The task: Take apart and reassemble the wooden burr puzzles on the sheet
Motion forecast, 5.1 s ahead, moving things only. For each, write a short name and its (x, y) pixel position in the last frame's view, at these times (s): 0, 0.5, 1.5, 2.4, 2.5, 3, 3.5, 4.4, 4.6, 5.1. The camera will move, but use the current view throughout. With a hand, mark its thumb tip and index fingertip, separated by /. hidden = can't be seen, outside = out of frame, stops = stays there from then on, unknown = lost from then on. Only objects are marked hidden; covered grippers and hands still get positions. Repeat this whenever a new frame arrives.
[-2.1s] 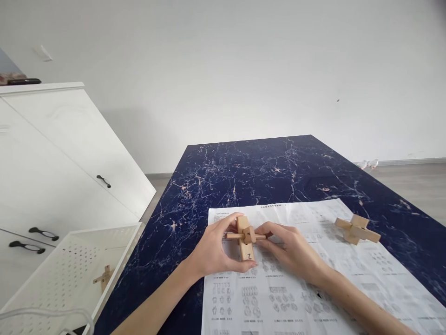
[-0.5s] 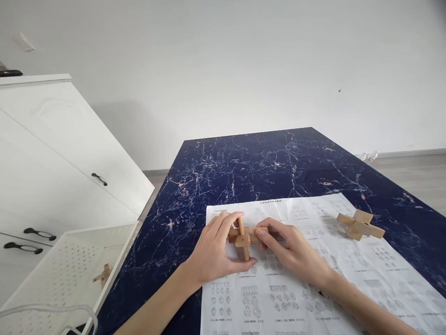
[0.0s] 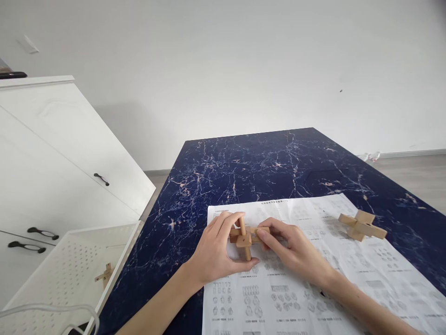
flat wooden slat with notched slot: (243, 241) (242, 243) (241, 244) (230, 218) (224, 212) (229, 220) (226, 217) (233, 228) stops
flat slotted wooden slat marked 2: (245, 238) (246, 239) (246, 246) (247, 250) (248, 248) (252, 238) (253, 238) (251, 241) stops
flat notched wooden slat marked 1: (252, 234) (252, 236) (252, 242) (252, 246) (253, 243) (256, 234) (256, 234) (254, 237) (254, 236) (256, 233)
left hand: (259, 263)/(247, 217) (260, 267)/(247, 221) (252, 261)/(245, 213) (236, 222)/(226, 199) (233, 217)/(217, 197) (239, 233)/(225, 206) (233, 220)/(230, 204) (263, 272)/(249, 216) (262, 270)/(249, 217) (259, 267)/(247, 215)
right hand: (258, 229)/(257, 242) (259, 231)/(258, 244) (259, 236)/(259, 249) (257, 239)/(264, 255) (259, 235)/(264, 250) (265, 224)/(268, 240) (266, 223)/(269, 239) (262, 227)/(266, 241) (263, 227)/(267, 241) (266, 223)/(271, 240)

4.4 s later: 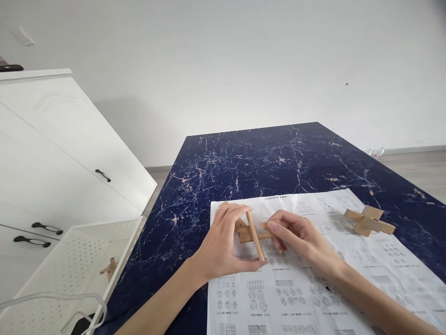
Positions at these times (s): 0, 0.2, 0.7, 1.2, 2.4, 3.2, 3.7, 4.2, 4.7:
flat slotted wooden slat marked 2: (255, 235) (255, 235) (254, 233) (254, 233) (253, 230) (253, 232) (253, 232) (237, 216) (237, 217)
flat notched wooden slat marked 1: (259, 232) (259, 231) (260, 228) (262, 227) (266, 225) (268, 224) (269, 223) (271, 207) (260, 214)
left hand: (268, 267)/(253, 211) (266, 264)/(253, 211) (263, 261)/(251, 210) (261, 259)/(248, 208) (261, 258)/(245, 208) (261, 258)/(245, 208) (260, 259)/(243, 209) (251, 230)/(230, 198) (248, 228)/(237, 198)
right hand: (267, 221)/(271, 236) (268, 221)/(271, 236) (271, 217)/(276, 234) (273, 216)/(278, 233) (276, 212)/(282, 228) (276, 211)/(281, 226) (280, 206)/(287, 224) (282, 203)/(285, 219) (270, 216)/(266, 212)

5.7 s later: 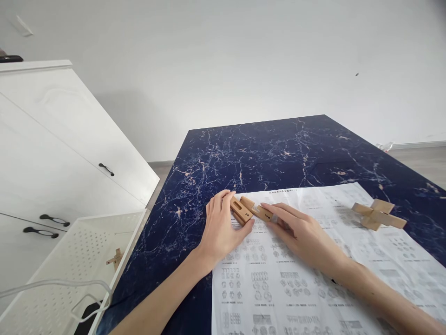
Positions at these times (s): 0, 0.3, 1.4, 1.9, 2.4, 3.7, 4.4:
flat wooden slat with notched slot: (237, 216) (237, 216) (240, 215) hidden hidden (232, 207) (232, 207)
flat notched wooden slat marked 1: (256, 209) (255, 208) (250, 203) (249, 208) (243, 199) stops
square wooden bar with wide notch: (377, 214) (377, 214) (377, 214) (379, 214) (380, 214) (278, 255) (266, 233)
square wooden bar with narrow neck: (384, 218) (384, 218) (384, 218) (384, 219) (385, 219) (286, 253) (273, 229)
square notched wooden bar: (369, 215) (369, 215) (369, 215) (368, 215) (367, 215) (265, 252) (257, 232)
left hand: (249, 220)/(238, 194) (248, 219)/(244, 197) (250, 218)/(244, 194) (249, 223)/(252, 206) (258, 236)/(264, 221) (292, 287)/(279, 227) (282, 255)/(263, 210)
right hand: (271, 221)/(260, 208) (271, 221)/(261, 211) (274, 221)/(264, 221) (344, 214)/(333, 204) (381, 224)/(375, 211) (295, 258)/(286, 248) (283, 235)/(283, 247)

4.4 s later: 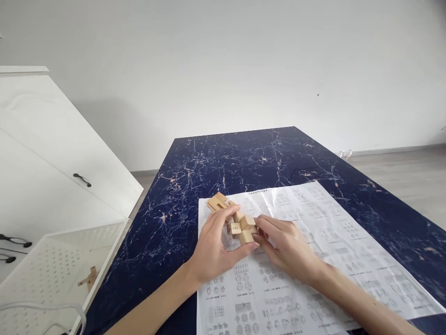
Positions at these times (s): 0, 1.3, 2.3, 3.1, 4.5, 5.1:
square wooden bar with wide notch: (243, 228) (245, 231) (244, 231) (248, 234) (251, 226) (267, 216)
square wooden bar with narrow neck: (249, 224) (251, 227) (249, 226) (241, 234) (241, 218) (222, 203)
square notched wooden bar: (236, 228) (236, 233) (234, 232) (233, 230) (235, 231) (215, 200)
left hand: (257, 247)/(241, 209) (261, 252)/(241, 210) (262, 251)/(244, 210) (265, 262)/(251, 216) (237, 212)/(237, 232) (215, 197)/(221, 222)
right hand: (259, 230)/(259, 241) (259, 234)/(253, 238) (257, 237)/(252, 238) (253, 243)/(251, 228) (258, 238)/(258, 241) (264, 209)/(258, 224)

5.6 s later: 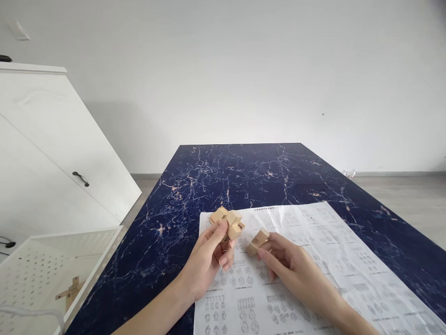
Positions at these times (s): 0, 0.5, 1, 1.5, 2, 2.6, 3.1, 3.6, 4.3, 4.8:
square wooden bar with wide notch: (259, 242) (253, 235) (248, 230) stops
square wooden bar with narrow neck: (232, 224) (240, 230) (260, 246) (262, 266) (262, 274) (266, 274) (271, 266) (268, 259) (264, 259) (264, 256)
square notched wooden bar: (221, 219) (231, 226) (248, 242) (260, 259) (261, 268) (262, 269) (261, 272) (258, 265) (265, 278) (264, 275)
left hand: (228, 218)/(232, 243) (234, 225)/(234, 249) (252, 241)/(257, 253) (253, 242)/(256, 263) (257, 249)/(256, 267) (265, 266)/(259, 274) (271, 287)/(264, 276) (266, 279)/(261, 269) (269, 289)/(269, 276) (267, 285)/(267, 271)
right hand: (257, 247)/(257, 253) (258, 249)/(252, 243) (272, 245)/(259, 243) (271, 246)/(267, 264) (269, 251)/(265, 264) (266, 251)/(272, 266) (265, 245)/(271, 260) (268, 244)/(271, 255) (270, 244)/(275, 254) (270, 243)/(274, 254)

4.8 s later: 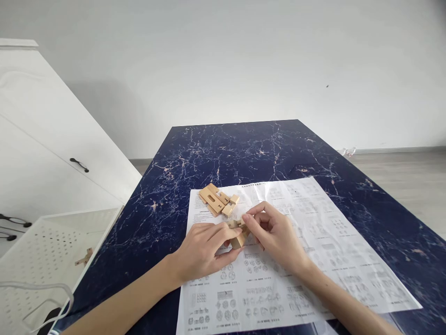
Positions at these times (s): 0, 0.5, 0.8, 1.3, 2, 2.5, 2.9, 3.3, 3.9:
square wooden bar with narrow neck: (238, 224) (238, 221) (248, 212) (243, 221) (239, 222) (238, 225) stops
square notched wooden bar: (238, 239) (237, 240) (254, 263) (219, 232) (201, 216) (203, 219) (204, 222) hidden hidden
left hand: (240, 246)/(240, 236) (240, 244)/(243, 238) (249, 268)/(248, 271) (217, 212)/(216, 224) (200, 197)/(197, 206) (201, 197)/(198, 200) (203, 199)/(196, 212) (216, 220)/(200, 235) (216, 218)/(200, 236)
right hand: (243, 213)/(249, 222) (243, 211)/(251, 221) (255, 199)/(263, 213) (251, 205)/(249, 215) (244, 210)/(241, 212) (245, 213)/(242, 214) (246, 214)/(243, 214) (246, 222)/(240, 224) (245, 223)/(238, 225)

